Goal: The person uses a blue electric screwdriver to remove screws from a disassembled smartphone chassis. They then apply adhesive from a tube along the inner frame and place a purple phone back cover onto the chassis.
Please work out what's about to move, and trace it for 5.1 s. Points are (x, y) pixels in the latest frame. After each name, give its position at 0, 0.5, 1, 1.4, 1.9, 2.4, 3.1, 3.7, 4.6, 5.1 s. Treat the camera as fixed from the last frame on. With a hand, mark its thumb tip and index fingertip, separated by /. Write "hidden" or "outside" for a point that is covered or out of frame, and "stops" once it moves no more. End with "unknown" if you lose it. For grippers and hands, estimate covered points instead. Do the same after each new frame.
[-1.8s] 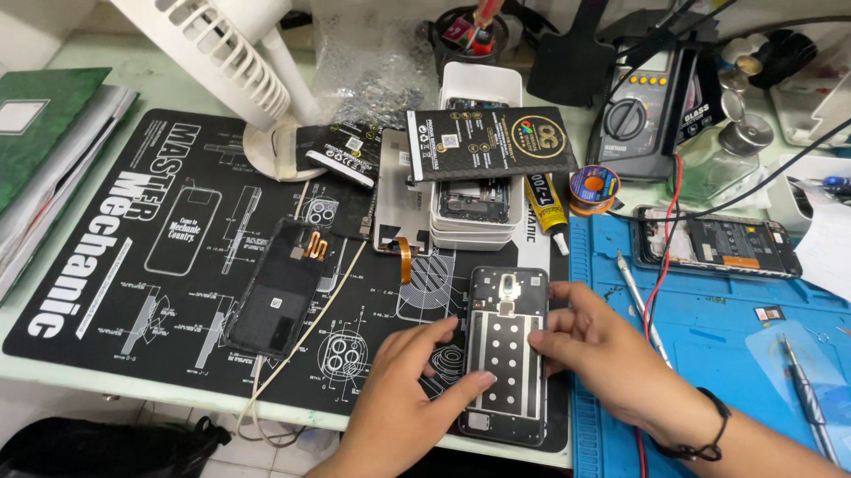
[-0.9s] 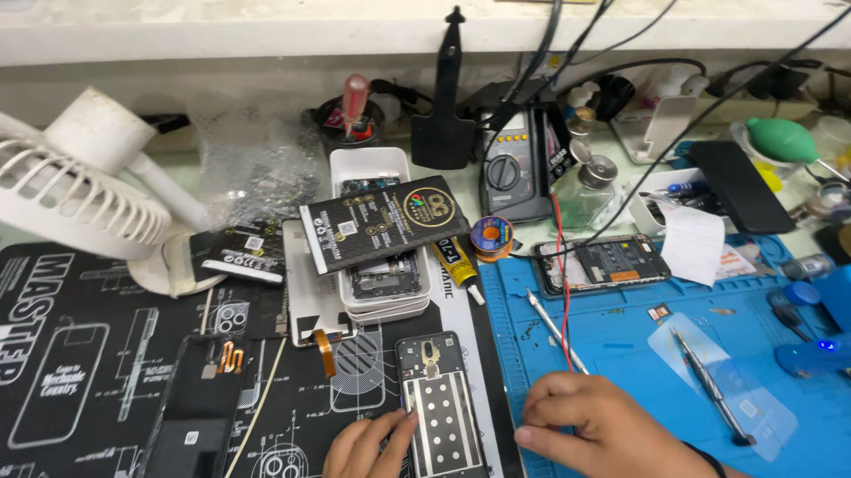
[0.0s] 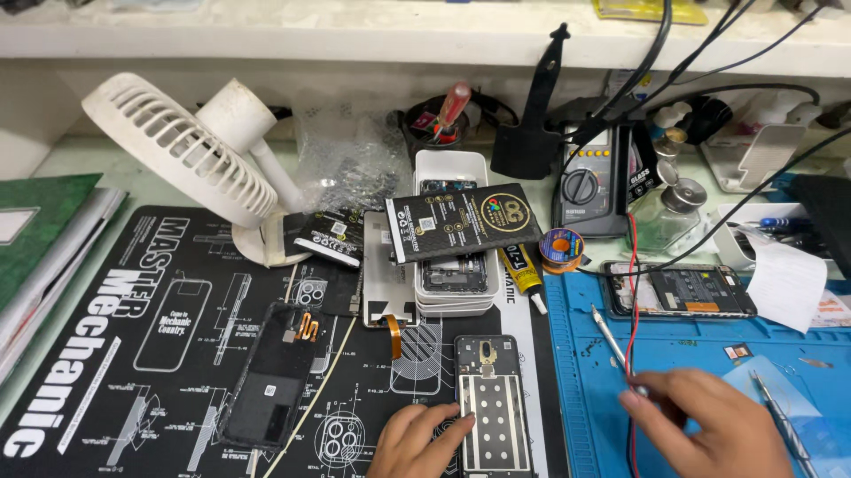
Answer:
yellow and silver glue tube: (523, 270) (519, 262) (659, 342) (650, 469) outside outside (599, 471) (575, 477) outside outside
small white glue cap: (539, 304) hidden hidden hidden outside (467, 473) (410, 422) (417, 429) stops
left hand: (460, 446)/(465, 422) outside/(462, 422) outside/(465, 454) outside outside outside (424, 421)/(413, 412) (426, 425)/(415, 415) stops
right hand: (635, 407)/(640, 384) (517, 289)/(534, 260) (697, 382)/(671, 374) outside/(603, 458) outside outside outside/(553, 457) outside/(528, 462) outside/(522, 476) outside

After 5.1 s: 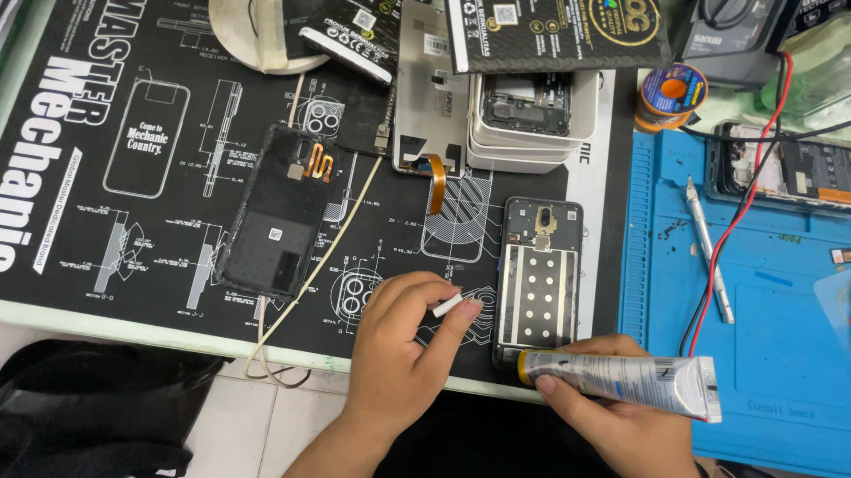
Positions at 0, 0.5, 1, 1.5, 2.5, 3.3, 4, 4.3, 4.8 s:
yellow and silver glue tube: (617, 378) (627, 384) (645, 393) (660, 391) (671, 398) (688, 393) (699, 374) (700, 366) (709, 348)
small white glue cap: (447, 305) (448, 306) (447, 308) (446, 301) (442, 309) (441, 309) (445, 309) (446, 311) (458, 319)
left hand: (471, 309)/(454, 296) (472, 310)/(455, 297) (473, 310)/(454, 297) (470, 311)/(451, 296) (468, 313)/(449, 295) (468, 312)/(449, 296) (470, 315)/(451, 297) (471, 316)/(453, 299) (482, 328)/(464, 301)
right hand: (547, 386)/(555, 364) (556, 389)/(564, 370) (569, 393)/(573, 376) (586, 386)/(595, 375) (598, 383)/(610, 379) (613, 379)/(622, 375) (625, 361)/(633, 350) (626, 354)/(637, 342) (632, 340)/(642, 327)

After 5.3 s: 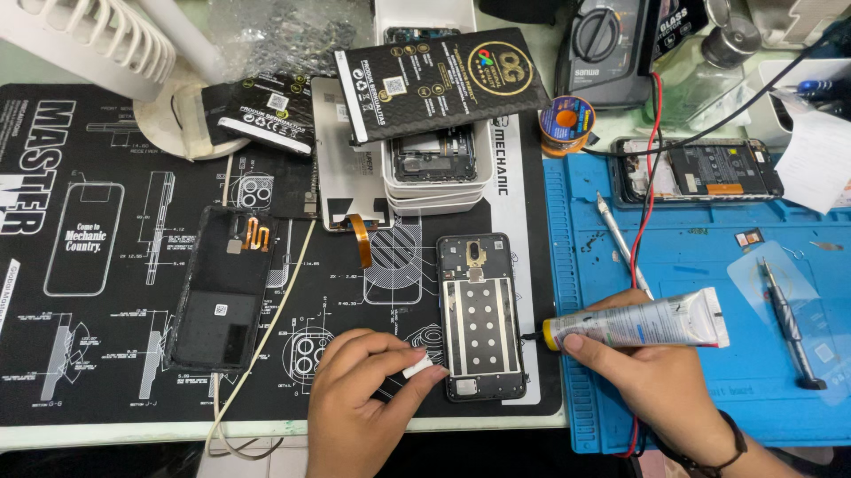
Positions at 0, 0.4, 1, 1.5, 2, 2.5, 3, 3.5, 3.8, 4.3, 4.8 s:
yellow and silver glue tube: (634, 325) (627, 325) (628, 315) (625, 296) (622, 280) (616, 266) (613, 248) (608, 231) (605, 225) (593, 222) (569, 223)
right hand: (568, 339)/(573, 328) (566, 339)/(572, 327) (569, 327)/(574, 317) (566, 308)/(568, 299) (565, 290)/(571, 281) (558, 277)/(564, 268) (556, 262)/(565, 250) (549, 244)/(559, 236) (546, 239)/(555, 231) (535, 239)/(548, 229) (512, 243)/(520, 235)

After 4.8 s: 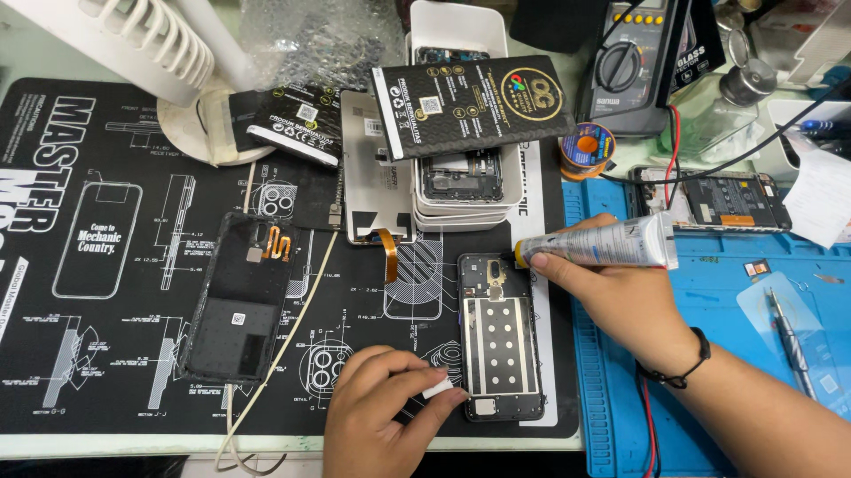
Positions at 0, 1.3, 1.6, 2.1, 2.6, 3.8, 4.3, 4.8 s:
yellow and silver glue tube: (597, 246) (548, 241) (543, 246) (545, 258) (549, 272) (559, 320) (560, 337) (559, 361)
small white glue cap: (437, 388) (434, 387) (433, 387) (433, 385) (431, 383) (419, 373) stops
left hand: (457, 399)/(439, 375) (456, 400)/(439, 375) (455, 397)/(437, 372) (454, 399)/(438, 372) (452, 394)/(435, 370) (440, 380)/(421, 359) stops
right hand: (540, 263)/(546, 255) (493, 260)/(499, 252) (490, 266)/(502, 258) (493, 282)/(501, 273) (495, 297)/(505, 285) (505, 350)/(512, 333) (507, 371)/(513, 353) (502, 394)/(504, 366)

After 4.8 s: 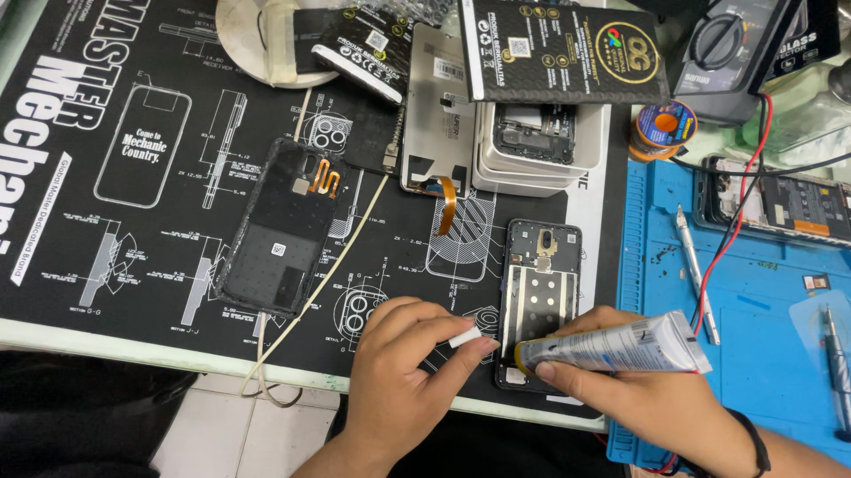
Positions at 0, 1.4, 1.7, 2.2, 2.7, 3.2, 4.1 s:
yellow and silver glue tube: (612, 349) (674, 390) (676, 392) (674, 389) (670, 387) (671, 387) (705, 437)
small white glue cap: (465, 337) (502, 421) (505, 419) (507, 421) (508, 420) (510, 421) (538, 438)
left hand: (487, 349)/(468, 324) (536, 440)/(501, 400) (534, 439)/(503, 402) (538, 439)/(505, 406) (537, 436)/(502, 404) (537, 437)/(502, 406) (551, 464)/(536, 437)
right hand: (545, 373)/(548, 345) (621, 416)/(621, 361) (619, 417)/(618, 364) (618, 413)/(618, 359) (620, 411)/(619, 356) (622, 410)/(617, 354) (604, 455)/(618, 410)

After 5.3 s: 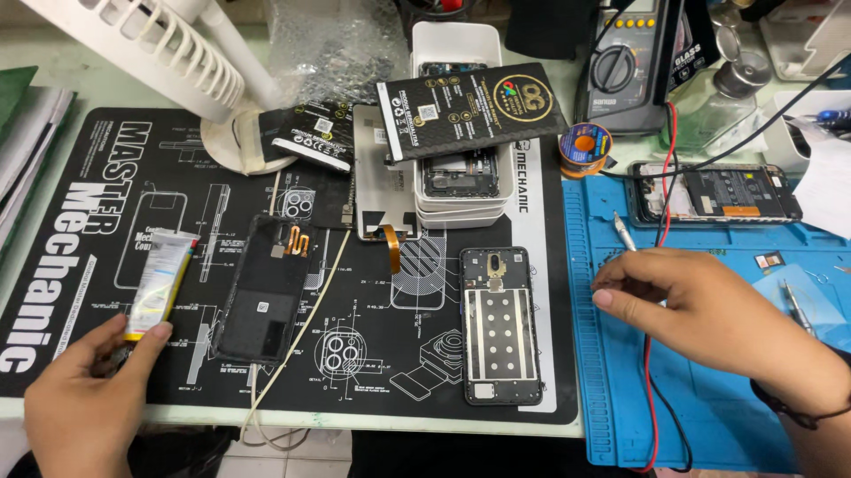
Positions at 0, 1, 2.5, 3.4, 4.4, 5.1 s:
dark phone back cover: (269, 291) (269, 291) (269, 291) (269, 291) (240, 328) (445, 350)
left hand: (164, 327)/(117, 320) (436, 389)/(415, 378) (419, 379)/(421, 372) (431, 390)/(410, 374) (218, 348)/(216, 307) (443, 391)/(438, 343)
right hand: (603, 303)/(602, 294) (634, 343)/(637, 332) (604, 362)/(606, 349) (464, 283)/(465, 263) (520, 352)/(514, 336) (481, 289)/(468, 262)

